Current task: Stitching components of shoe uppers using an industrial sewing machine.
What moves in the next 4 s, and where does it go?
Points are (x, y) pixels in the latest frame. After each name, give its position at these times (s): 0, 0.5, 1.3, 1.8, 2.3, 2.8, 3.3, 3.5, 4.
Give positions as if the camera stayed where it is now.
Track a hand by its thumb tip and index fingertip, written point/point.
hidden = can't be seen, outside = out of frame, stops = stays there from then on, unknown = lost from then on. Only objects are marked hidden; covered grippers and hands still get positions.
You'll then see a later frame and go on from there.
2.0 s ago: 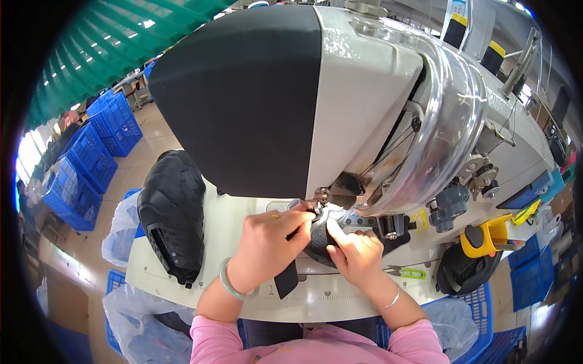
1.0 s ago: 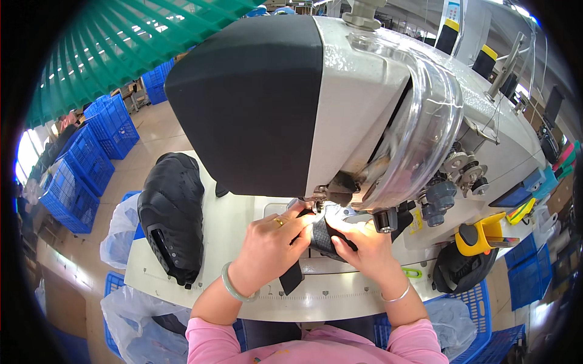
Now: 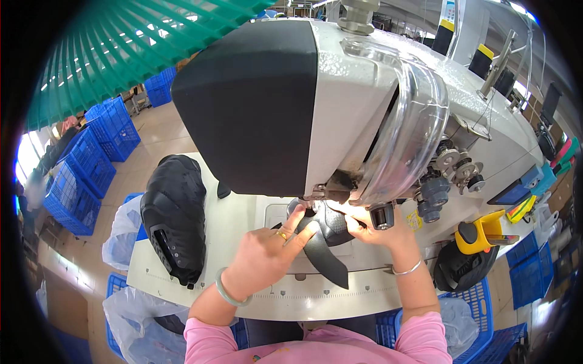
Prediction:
black shoe upper with toe strip: (332, 227) (332, 237) (334, 238) (329, 237) (336, 238) (328, 233) (331, 238) (329, 238) (324, 237)
left hand: (284, 246)/(310, 230) (300, 234)/(307, 217) (301, 239)/(312, 221) (301, 226)/(304, 213) (302, 239)/(313, 225) (298, 233)/(306, 219) (302, 241)/(310, 226) (302, 242)/(311, 222) (300, 228)/(305, 212)
right hand: (350, 221)/(335, 203) (346, 244)/(327, 230) (331, 248)/(328, 231) (338, 240)/(321, 232) (337, 247)/(327, 228) (335, 246)/(325, 229) (335, 246)/(324, 223) (334, 249)/(321, 231) (320, 248)/(318, 230)

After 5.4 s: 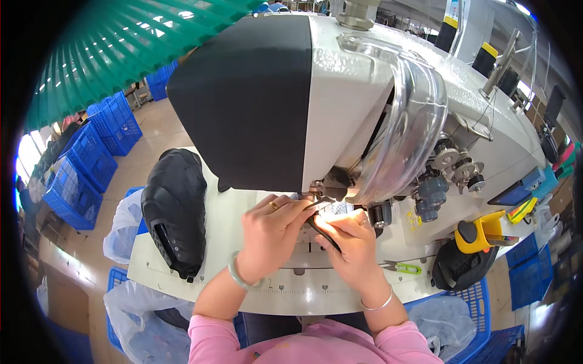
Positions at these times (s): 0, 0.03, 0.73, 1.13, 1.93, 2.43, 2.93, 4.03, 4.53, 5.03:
left hand: (306, 221)/(310, 210) (308, 218)/(310, 208) (302, 235)/(312, 220) (298, 232)/(311, 215) (308, 215)/(312, 207) (299, 234)/(311, 221) (302, 233)/(311, 217) (299, 235)/(311, 217) (301, 232)/(311, 221) (296, 229)/(309, 216)
right hand: (322, 242)/(319, 222) (320, 241)/(319, 222) (330, 250)/(321, 229) (330, 250)/(329, 238) (319, 237)/(319, 219) (328, 250)/(325, 235) (329, 245)/(324, 230) (322, 245)/(323, 229) (332, 236)/(336, 224) (328, 236)/(331, 208)

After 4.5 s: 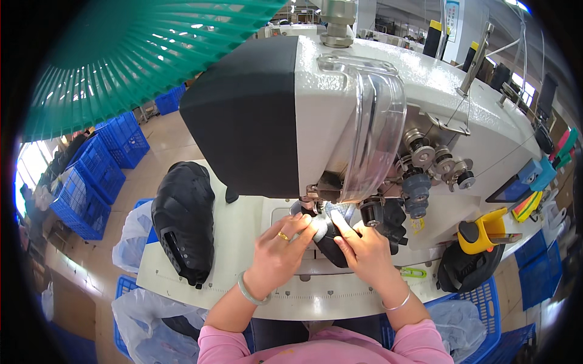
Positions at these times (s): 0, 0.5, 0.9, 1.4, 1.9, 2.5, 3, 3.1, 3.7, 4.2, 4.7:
black shoe upper with toe strip: (333, 244) (332, 244) (342, 237) (342, 236) (331, 239) (336, 228) (318, 219) (316, 217) (314, 208) (307, 204) (307, 281)
left hand: (304, 238)/(314, 226) (300, 234)/(312, 221) (307, 229)/(311, 221) (299, 225)/(307, 217) (299, 222)/(309, 214) (305, 225)/(312, 215) (297, 198)/(299, 192) (300, 198)/(302, 194) (298, 192)/(300, 186) (274, 165)/(270, 152) (287, 245)/(278, 239)
right hand: (335, 241)/(338, 230) (331, 241)/(333, 214) (327, 241)/(331, 213) (327, 233)/(334, 208) (329, 228)/(349, 203) (329, 223)/(341, 209) (332, 236)/(331, 210) (336, 236)/(332, 213) (345, 227)/(334, 204) (354, 206)/(351, 198) (303, 251)/(296, 232)

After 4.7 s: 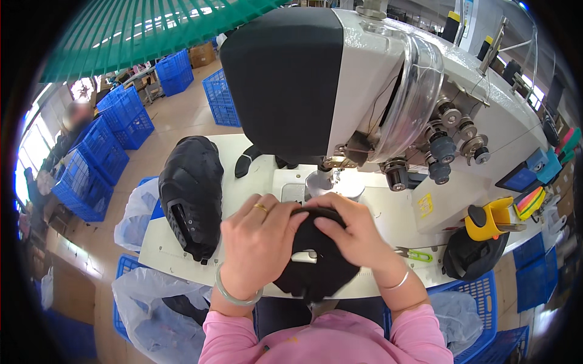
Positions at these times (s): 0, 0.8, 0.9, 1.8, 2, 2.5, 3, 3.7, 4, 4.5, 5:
black shoe upper with toe strip: (316, 257) (325, 274) (326, 273) (181, 216) (186, 203) (189, 207) stops
black shoe upper: (474, 257) (474, 257) (474, 257) (474, 257) (474, 257) (470, 261) (360, 281) (338, 209) stops
curved black strip: (276, 227) (276, 227) (276, 227) (276, 227) (276, 227) (276, 227) (279, 225) (309, 213) (321, 204) stops
left hand: (301, 215)/(292, 208) (330, 241)/(328, 248) (331, 241)/(327, 248) (158, 193)/(143, 185) (158, 190)/(148, 178) (185, 208)/(180, 185) (282, 222)/(286, 201) (310, 223)/(322, 199) (314, 219)/(326, 200) stops
right hand: (316, 223)/(309, 204) (346, 226)/(339, 248) (346, 224)/(341, 247) (354, 275)/(346, 270) (402, 273)/(402, 267) (471, 281)/(479, 268) (388, 276)/(374, 265) (356, 222)/(345, 206) (358, 225)/(345, 207) (367, 227)/(351, 208) (362, 220)/(344, 206)

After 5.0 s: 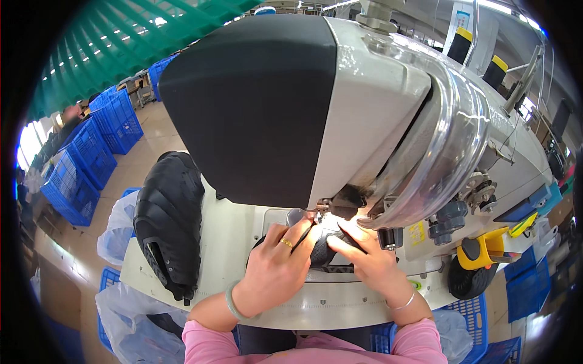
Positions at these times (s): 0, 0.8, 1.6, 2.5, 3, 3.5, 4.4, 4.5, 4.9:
black shoe upper: (323, 248) (330, 242) (334, 250) (336, 249) (341, 246) (341, 245) (346, 247) (345, 246) (346, 236)
curved black strip: (305, 233) (303, 231) (283, 274) (290, 258) (308, 268) (326, 267) (331, 263) (332, 262) (338, 256)
left hand: (301, 254)/(314, 234) (303, 245)/(315, 229) (301, 241)/(312, 227) (278, 251)/(306, 227) (281, 252)/(307, 235) (293, 255)/(316, 233) (300, 254)/(313, 239) (300, 252)/(314, 237) (303, 248)/(314, 231)
right hand: (351, 253)/(331, 240) (353, 246)/(333, 234) (325, 257)/(326, 237) (335, 248)/(334, 233) (344, 239)/(352, 233) (330, 258)/(328, 234) (333, 267)/(326, 249) (332, 266)/(328, 247) (338, 248)/(332, 237)

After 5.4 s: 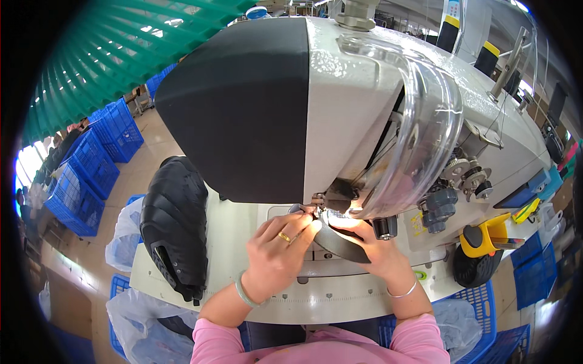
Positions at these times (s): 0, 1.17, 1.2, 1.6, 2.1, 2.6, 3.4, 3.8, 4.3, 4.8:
black shoe upper: (346, 231) (344, 232) (344, 232) (342, 228) (332, 240) (337, 237) (328, 244) (342, 241) (334, 252) (330, 250)
curved black strip: (339, 245) (335, 245) (334, 245) (331, 246) (320, 221) (332, 246) (327, 220) (329, 246) (330, 240) (329, 236)
left hand: (305, 240)/(315, 225) (308, 243)/(317, 227) (308, 244)/(317, 228) (303, 249)/(318, 227) (304, 231)/(310, 218) (304, 250)/(316, 232) (312, 223)/(310, 220) (303, 246)/(315, 229) (302, 242)/(314, 226) (299, 238)/(308, 226)
right hand: (346, 246)/(334, 233) (341, 252)/(328, 235) (342, 252)/(329, 234) (338, 254)/(327, 235) (333, 251)/(324, 233) (337, 251)/(329, 240) (319, 251)/(318, 231) (331, 261)/(325, 244) (331, 258)/(327, 244) (330, 257)/(329, 247)

